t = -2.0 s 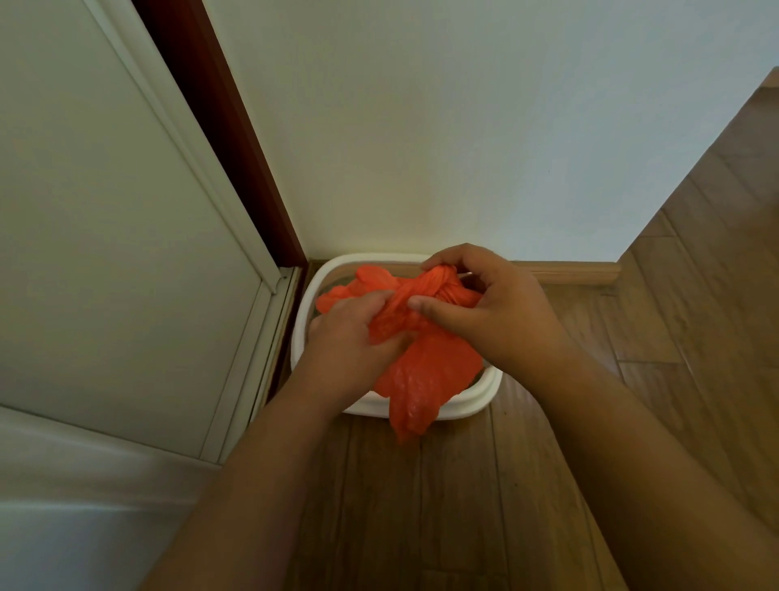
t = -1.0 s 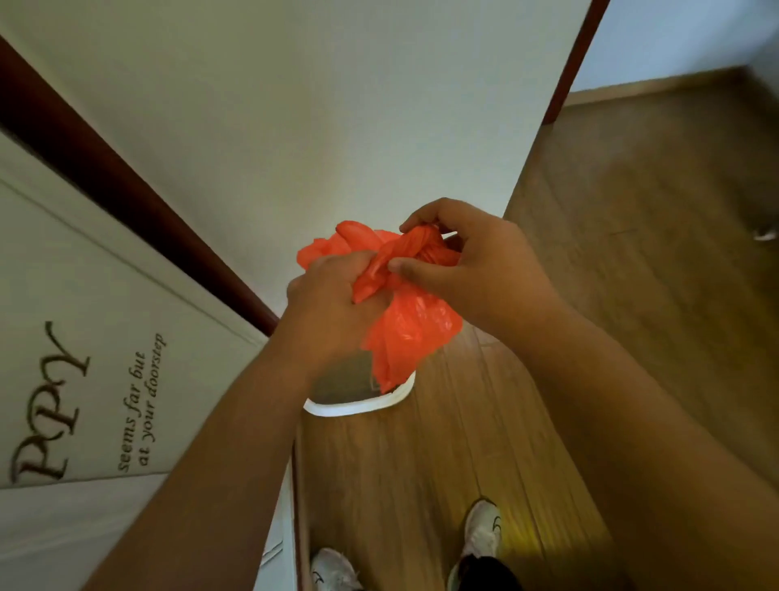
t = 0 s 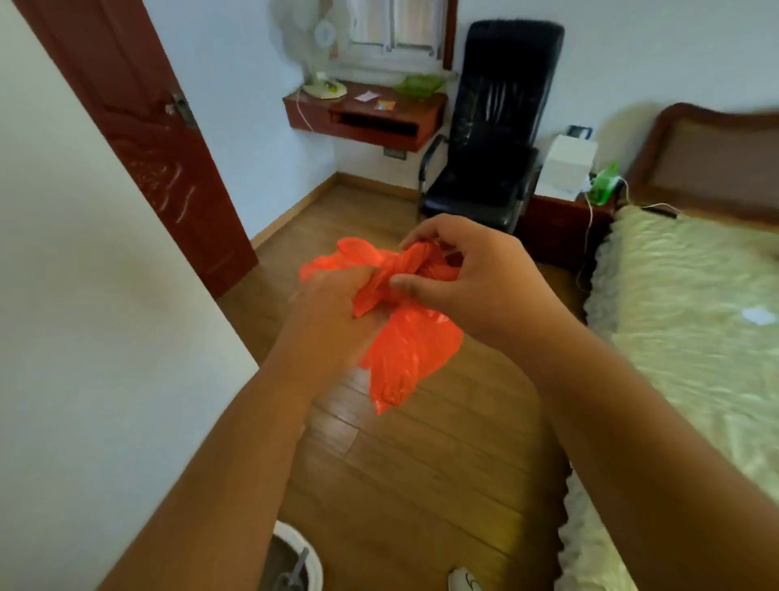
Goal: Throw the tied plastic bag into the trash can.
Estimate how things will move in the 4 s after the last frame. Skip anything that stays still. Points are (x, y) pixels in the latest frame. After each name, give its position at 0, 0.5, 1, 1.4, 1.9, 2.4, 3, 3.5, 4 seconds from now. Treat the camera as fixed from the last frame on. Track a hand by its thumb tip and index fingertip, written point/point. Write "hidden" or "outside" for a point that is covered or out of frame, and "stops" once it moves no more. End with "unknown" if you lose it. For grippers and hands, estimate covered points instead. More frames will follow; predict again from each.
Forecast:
red plastic bag: (396, 313) (549, 387) (661, 300) (655, 241) (591, 141) (581, 107) (600, 74) (577, 93) (564, 141)
left hand: (398, 297)/(396, 285) (540, 350)/(532, 345) (622, 298)/(628, 287) (625, 251)/(624, 252) (587, 175)/(588, 176) (574, 135)/(580, 132) (588, 100)/(589, 103) (575, 114)/(577, 116) (562, 158)/(563, 155)
right hand: (390, 283)/(402, 247) (544, 350)/(566, 311) (635, 292)/(652, 262) (637, 242)/(652, 219) (589, 166)/(599, 148) (579, 129)/(586, 113) (595, 94)/(600, 80) (578, 108)/(582, 98) (565, 155)/(571, 147)

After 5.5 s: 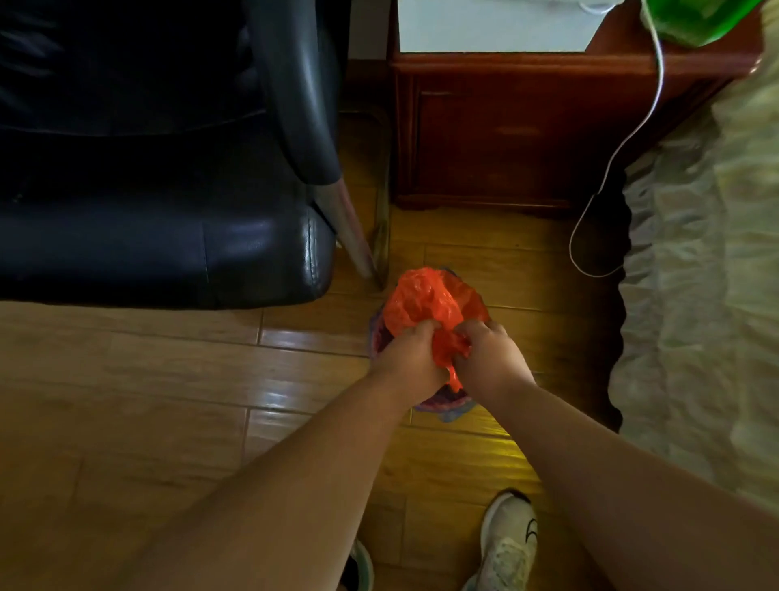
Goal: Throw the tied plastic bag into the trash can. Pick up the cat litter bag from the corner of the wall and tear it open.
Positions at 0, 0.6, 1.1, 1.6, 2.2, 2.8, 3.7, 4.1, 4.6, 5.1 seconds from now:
red plastic bag: (435, 317) (430, 332) (431, 346) (437, 344) (467, 370) (467, 370) hidden hidden hidden hidden
left hand: (445, 367)/(441, 332) (427, 366)/(419, 342) (426, 365)/(422, 357) (414, 359)/(414, 354) unknown
right hand: (464, 352)/(456, 324) (434, 372)/(433, 331) (446, 373)/(441, 352) (447, 362)/(446, 357) unknown

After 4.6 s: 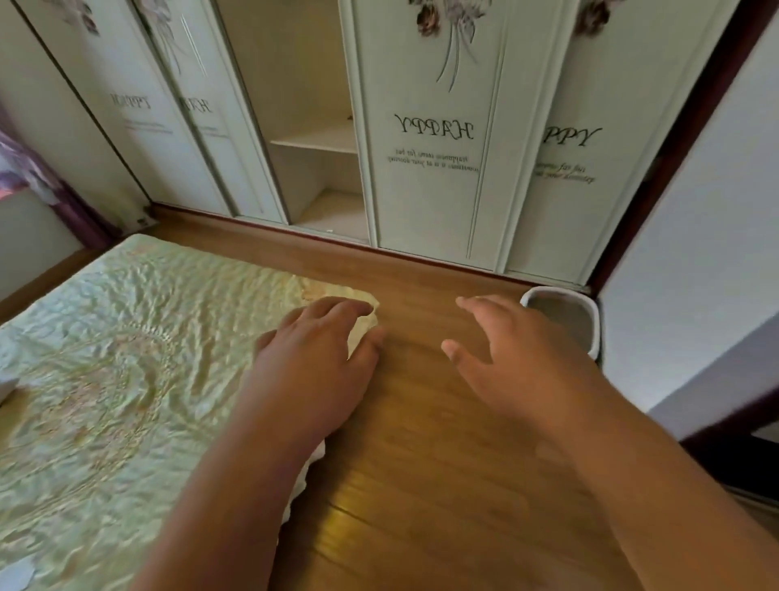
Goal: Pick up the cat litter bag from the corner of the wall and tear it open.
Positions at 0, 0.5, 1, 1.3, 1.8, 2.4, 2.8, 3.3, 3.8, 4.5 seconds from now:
left hand: (382, 320)/(376, 300) (434, 258)/(429, 247) (379, 167)/(382, 165) (377, 148)/(378, 148) (403, 104)/(397, 105) (365, 86)/(356, 90) (333, 64)/(324, 66) (303, 46)/(292, 50) (268, 63)/(257, 68) (187, 63)/(177, 66)
right hand: (442, 334)/(457, 285) (503, 275)/(521, 243) (424, 177)/(443, 158) (424, 154)/(438, 140) (444, 108)/(450, 99) (396, 83)/(393, 77) (353, 63)/(351, 59) (319, 49)/(312, 45) (282, 63)/(271, 60) (205, 62)/(198, 60)

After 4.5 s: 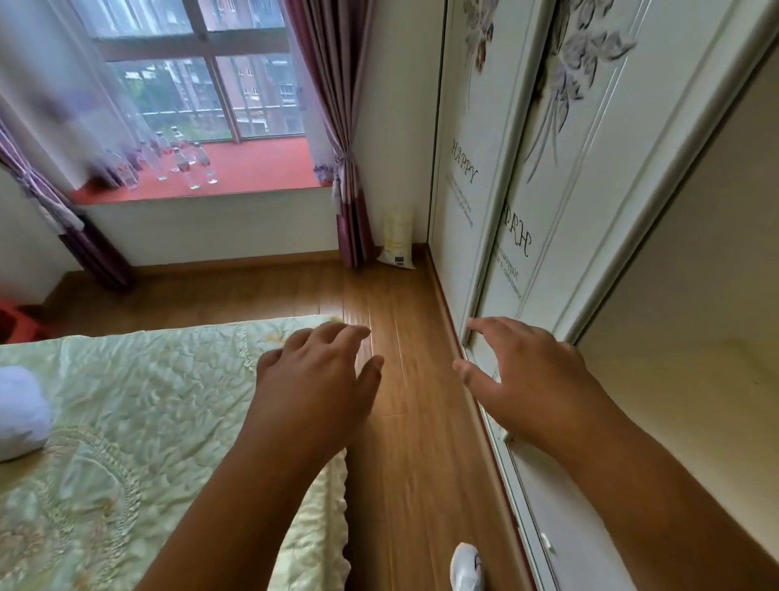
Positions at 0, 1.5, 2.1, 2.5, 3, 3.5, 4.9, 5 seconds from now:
left hand: (383, 350)/(373, 317) (358, 117)/(357, 119) (370, 100)/(366, 102) (371, 108)/(369, 111) (381, 141)/(380, 144) (386, 194)/(384, 193) (386, 222)/(385, 222) (383, 221)/(380, 225)
right hand: (456, 355)/(467, 311) (385, 123)/(391, 116) (385, 101)/(389, 96) (387, 109)/(393, 108) (395, 148)/(401, 148) (398, 193)/(403, 192) (392, 226)/(393, 228) (393, 223)/(394, 226)

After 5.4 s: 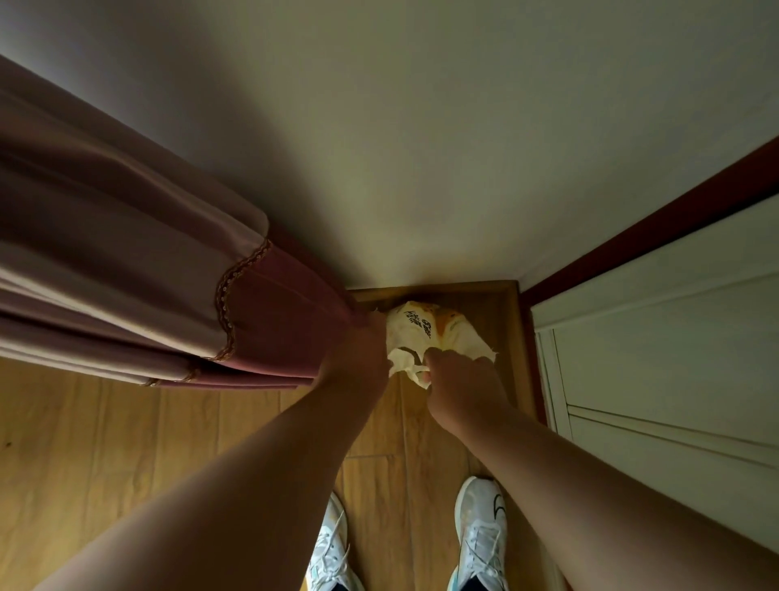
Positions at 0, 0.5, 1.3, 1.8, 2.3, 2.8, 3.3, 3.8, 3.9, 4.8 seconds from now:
cream and yellow cat litter bag: (432, 341) (441, 349) (476, 409) hidden hidden hidden hidden hidden hidden hidden
left hand: (389, 360)/(378, 327) (376, 349)/(388, 336) (539, 507)/(489, 237) unknown
right hand: (432, 373)/(426, 359) (452, 379)/(445, 361) (605, 473)/(548, 275) unknown

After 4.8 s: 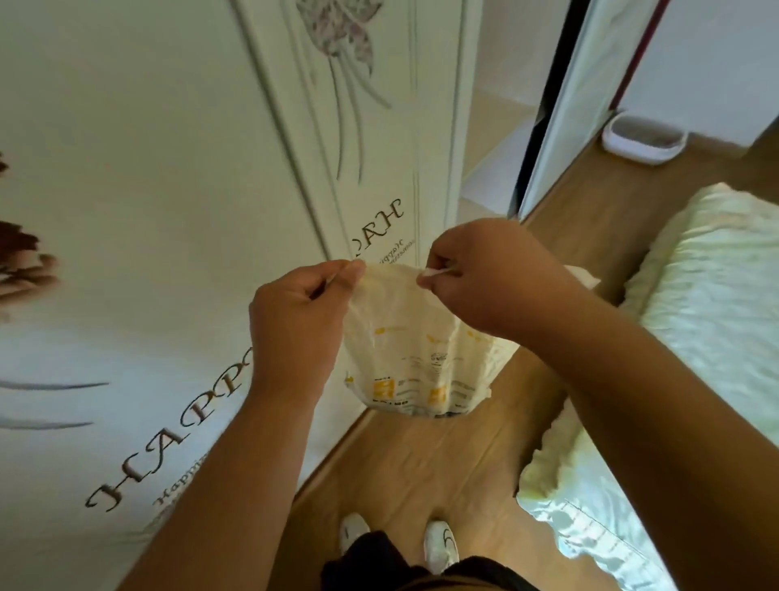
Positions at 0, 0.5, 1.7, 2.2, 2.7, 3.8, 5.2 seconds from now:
cream and yellow cat litter bag: (424, 341) (501, 260) (691, 120) (704, 69) (692, 37) outside outside
left hand: (354, 263)/(358, 262) (499, 178)/(503, 174) (693, 57)/(692, 62) (726, 8)/(723, 16) outside outside outside
right hand: (419, 272)/(433, 284) (540, 209)/(546, 229) (732, 82)/(733, 97) (751, 33)/(756, 40) (731, 12)/(728, 22) outside outside

